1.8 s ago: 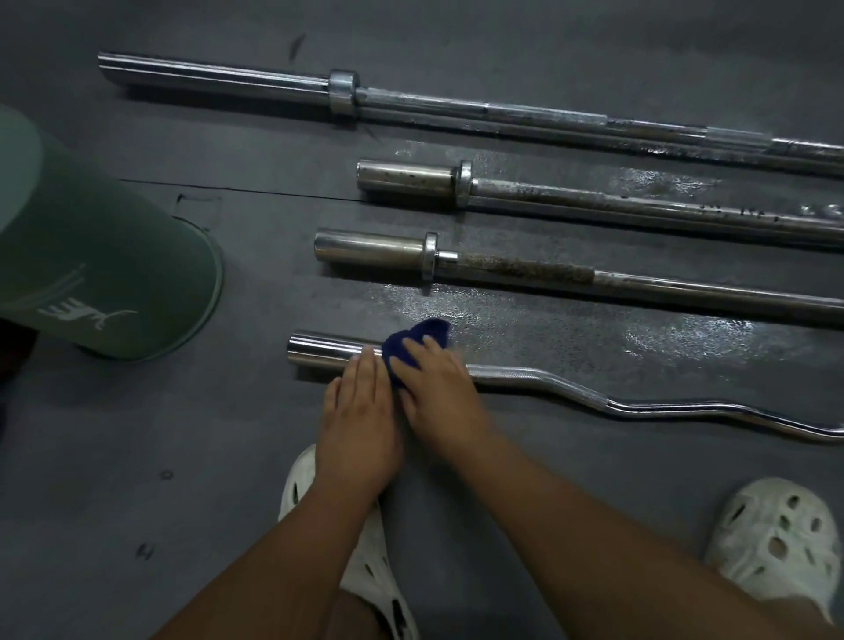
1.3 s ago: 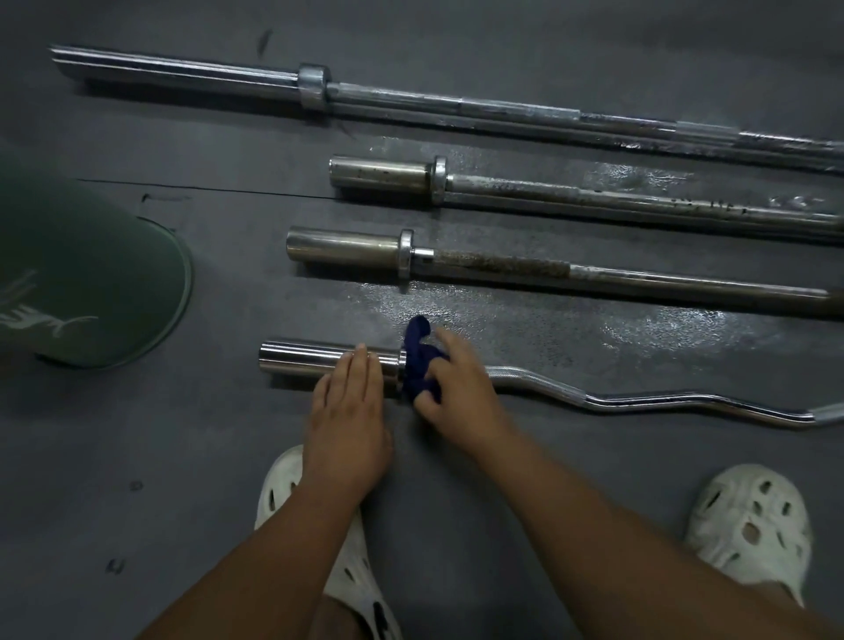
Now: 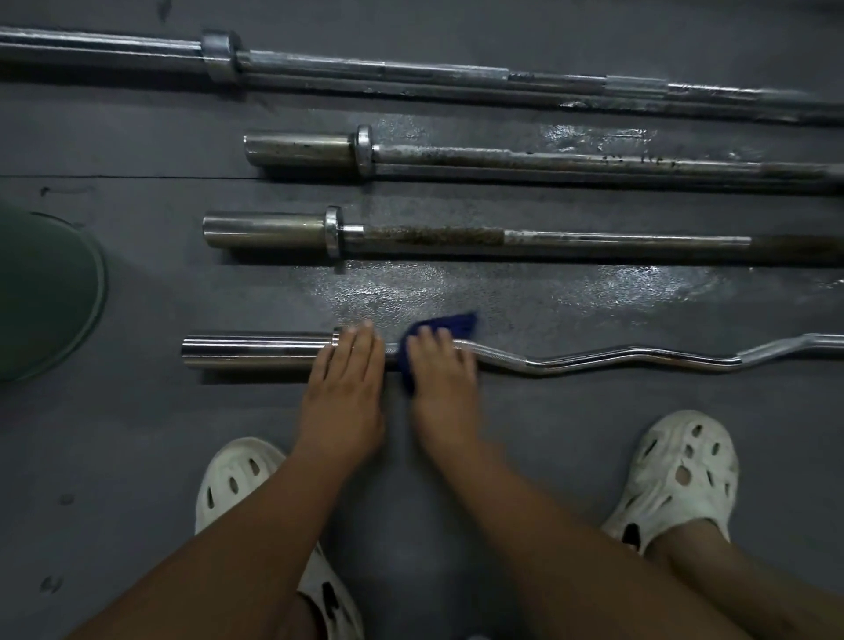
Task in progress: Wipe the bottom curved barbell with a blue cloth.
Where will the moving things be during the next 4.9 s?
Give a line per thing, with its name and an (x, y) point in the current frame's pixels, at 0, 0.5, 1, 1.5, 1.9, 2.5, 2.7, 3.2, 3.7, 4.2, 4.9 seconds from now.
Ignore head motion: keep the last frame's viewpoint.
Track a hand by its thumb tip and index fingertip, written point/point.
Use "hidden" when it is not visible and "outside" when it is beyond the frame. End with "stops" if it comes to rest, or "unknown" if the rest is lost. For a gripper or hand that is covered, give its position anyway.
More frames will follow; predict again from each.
blue cloth: (433, 335) (472, 340) (482, 348) (530, 371) (567, 373) (608, 361) (613, 368) (640, 365) (726, 388) (766, 408) (706, 349)
left hand: (370, 409)/(370, 343) (405, 406)/(406, 346) (444, 404)/(448, 338) (476, 411)/(479, 342) (500, 420)/(501, 353) (517, 419)/(528, 354) (562, 427)/(565, 356) (595, 399)/(595, 333) (708, 400)/(710, 312) (712, 407)/(709, 327) (682, 400)/(665, 338)
right hand: (421, 380)/(415, 345) (453, 400)/(449, 342) (499, 400)/(484, 362) (551, 389)/(536, 362) (598, 377)/(580, 349) (607, 386)/(600, 356) (633, 384)/(628, 360) (657, 384)/(643, 354) (757, 390)/(739, 366) (783, 413)/(783, 391) (699, 394)/(695, 376)

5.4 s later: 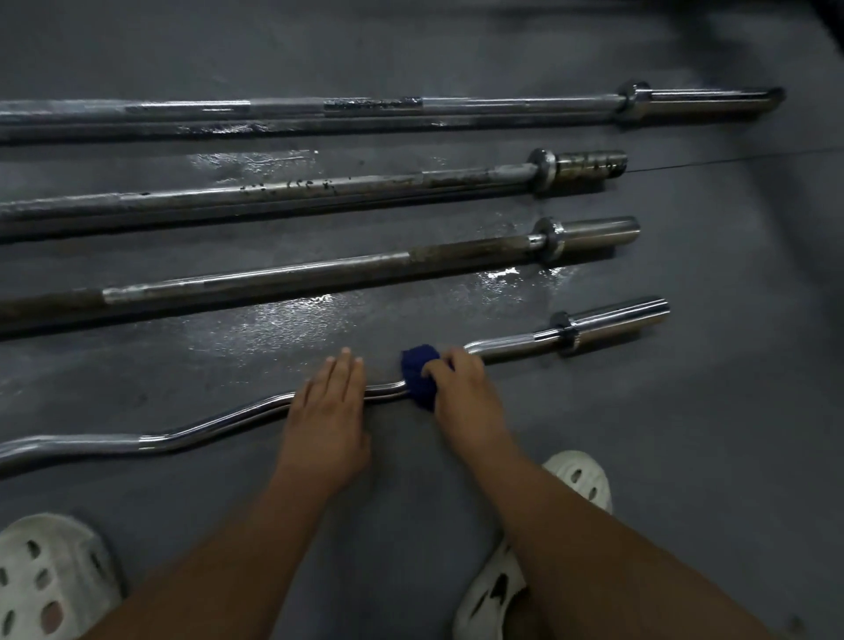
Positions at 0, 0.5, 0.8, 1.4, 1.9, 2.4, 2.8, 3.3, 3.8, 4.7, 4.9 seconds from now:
blue cloth: (419, 372) (528, 330) (522, 341) (351, 395) (289, 429) (291, 418) (287, 401) (293, 398) (285, 387) (314, 416) (301, 458)
chrome curved EZ curl barbell: (281, 402) (281, 402) (281, 402) (281, 402) (281, 402) (273, 405) (271, 378) (266, 383) (263, 384) (270, 374) (270, 374)
left hand: (361, 429)/(357, 356) (379, 442)/(384, 372) (375, 444)/(382, 370) (281, 453)/(278, 377) (213, 477)/(203, 398) (235, 416)/(254, 393) (236, 386)/(248, 371) (256, 391)/(250, 378) (263, 389)/(244, 382) (275, 441)/(256, 372) (237, 448)/(219, 374)
right hand: (443, 395)/(430, 375) (534, 338)/(534, 320) (530, 359)/(532, 334) (356, 422)/(350, 391) (320, 428)/(302, 406) (314, 408)/(302, 384) (303, 383)/(300, 363) (281, 376)/(303, 370) (290, 371)/(297, 364) (306, 438)/(299, 431) (321, 450)/(316, 454)

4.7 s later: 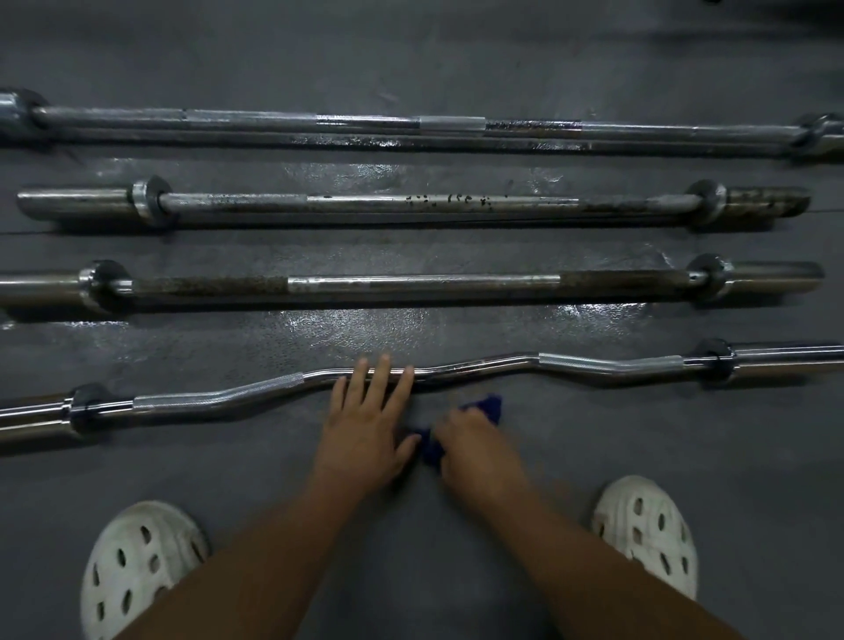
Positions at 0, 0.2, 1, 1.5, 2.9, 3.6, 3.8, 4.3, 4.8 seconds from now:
blue cloth: (455, 425) (442, 464) (212, 372) (114, 394) (172, 400) (176, 399) (190, 410) (241, 401) (238, 406)
left hand: (415, 442)/(403, 372) (383, 442)/(376, 369) (66, 442)/(47, 313) (87, 463)/(92, 384) (113, 470)/(120, 400) (135, 466)/(135, 400) (129, 467)/(129, 396) (159, 478)/(169, 400) (159, 472)/(171, 398)
right hand: (448, 445)/(438, 437) (463, 461)/(456, 463) (240, 378)/(217, 351) (121, 417)/(112, 383) (195, 441)/(180, 388) (160, 450)/(171, 402) (204, 424)/(183, 395) (271, 428)/(247, 389) (251, 420)/(255, 395)

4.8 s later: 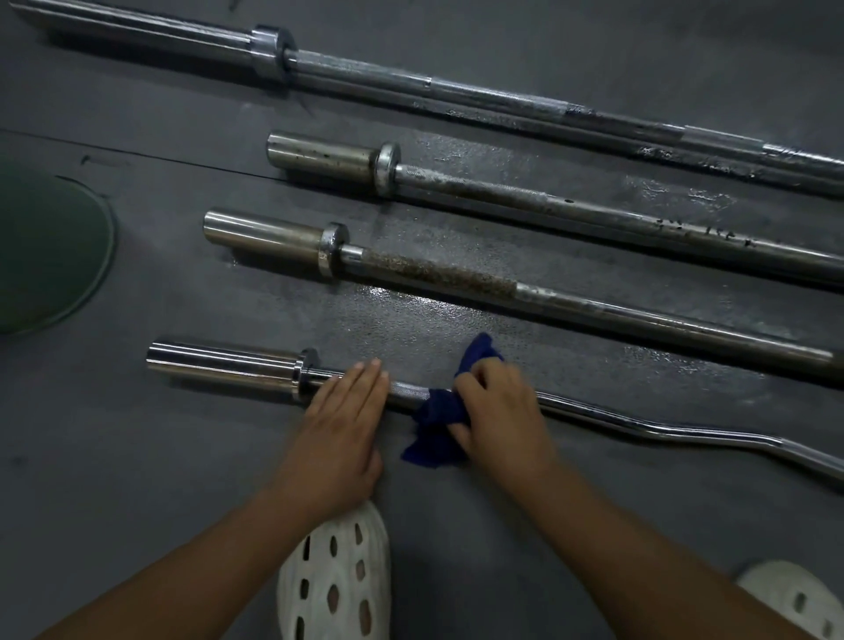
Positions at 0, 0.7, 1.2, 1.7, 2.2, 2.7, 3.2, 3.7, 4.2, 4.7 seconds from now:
blue cloth: (446, 406) (498, 413) (491, 403) (514, 416) (576, 429) (506, 398) (509, 396) (446, 400) (454, 389) (384, 388)
left hand: (369, 454)/(381, 380) (385, 468)/(405, 388) (398, 473)/(419, 391) (397, 475)/(427, 395) (416, 473)/(443, 396) (425, 478)/(447, 400) (396, 472)/(417, 393) (388, 471)/(405, 393) (367, 466)/(380, 388) (344, 475)/(349, 399)
right hand: (457, 424)/(465, 401) (528, 447)/(519, 394) (494, 442)/(488, 392) (553, 446)/(540, 396) (611, 467)/(609, 408) (512, 429)/(489, 389) (530, 418)/(524, 381) (469, 435)/(458, 395) (486, 374)/(467, 343) (390, 389)/(383, 339)

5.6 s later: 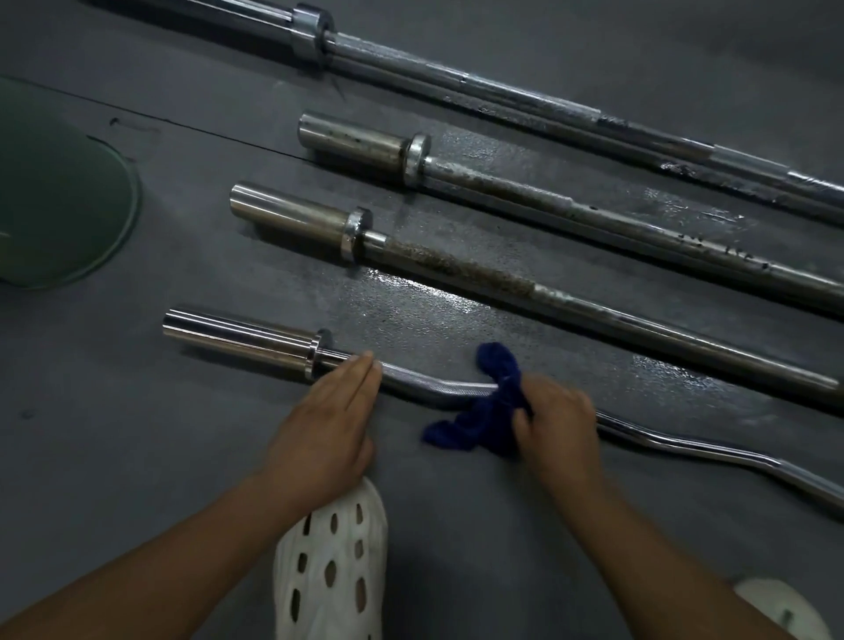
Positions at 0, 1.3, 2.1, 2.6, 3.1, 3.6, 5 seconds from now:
blue cloth: (487, 406) (504, 397) (538, 393) (442, 375) (341, 337) (439, 385) (716, 456)
left hand: (360, 436)/(369, 373) (386, 460)/(408, 383) (374, 452)/(395, 380) (354, 457)/(367, 387) (344, 435)/(344, 362) (368, 464)/(395, 384) (495, 459)/(533, 315)
right hand: (525, 424)/(518, 409) (531, 381)/(500, 345) (552, 436)/(543, 393) (449, 412)/(440, 385) (349, 378)/(343, 353) (463, 430)/(446, 383) (743, 506)/(774, 410)

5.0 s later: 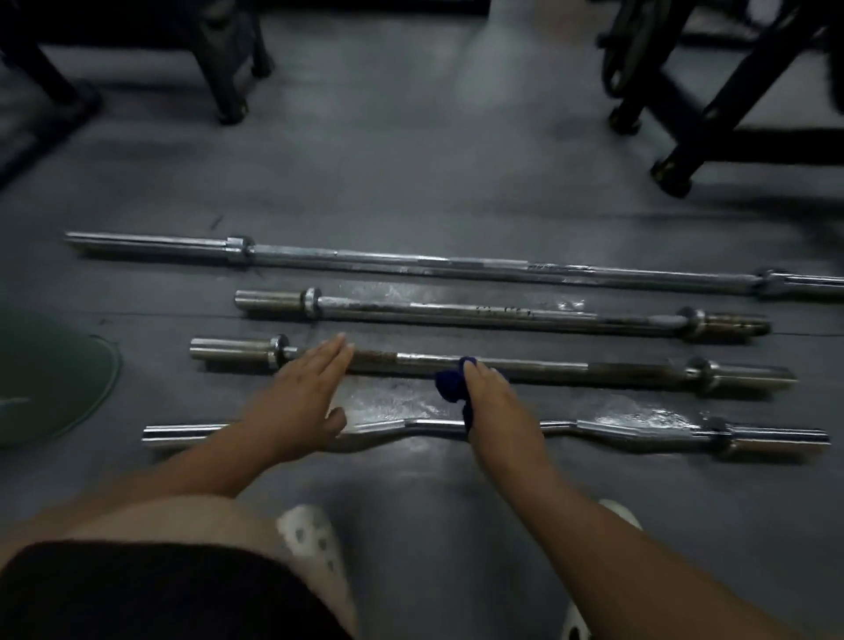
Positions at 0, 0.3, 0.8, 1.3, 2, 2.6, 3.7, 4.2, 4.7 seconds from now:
blue cloth: (456, 387) (476, 392) (489, 421) (440, 418) (489, 429) (470, 414) (532, 424) (499, 429) (535, 421)
left hand: (343, 408)/(349, 340) (366, 414)/(365, 344) (420, 439)/(424, 395) (419, 445)/(424, 398) (440, 450)/(445, 409) (443, 456)/(441, 415) (449, 463)/(456, 425) stops
right hand: (478, 408)/(468, 356) (497, 412)/(488, 362) (503, 441)/(495, 402) (426, 450)/(419, 425) (498, 446)/(490, 407) (488, 438)/(476, 418) (550, 450)/(541, 424) (523, 455)/(510, 424) (549, 443)/(542, 421)

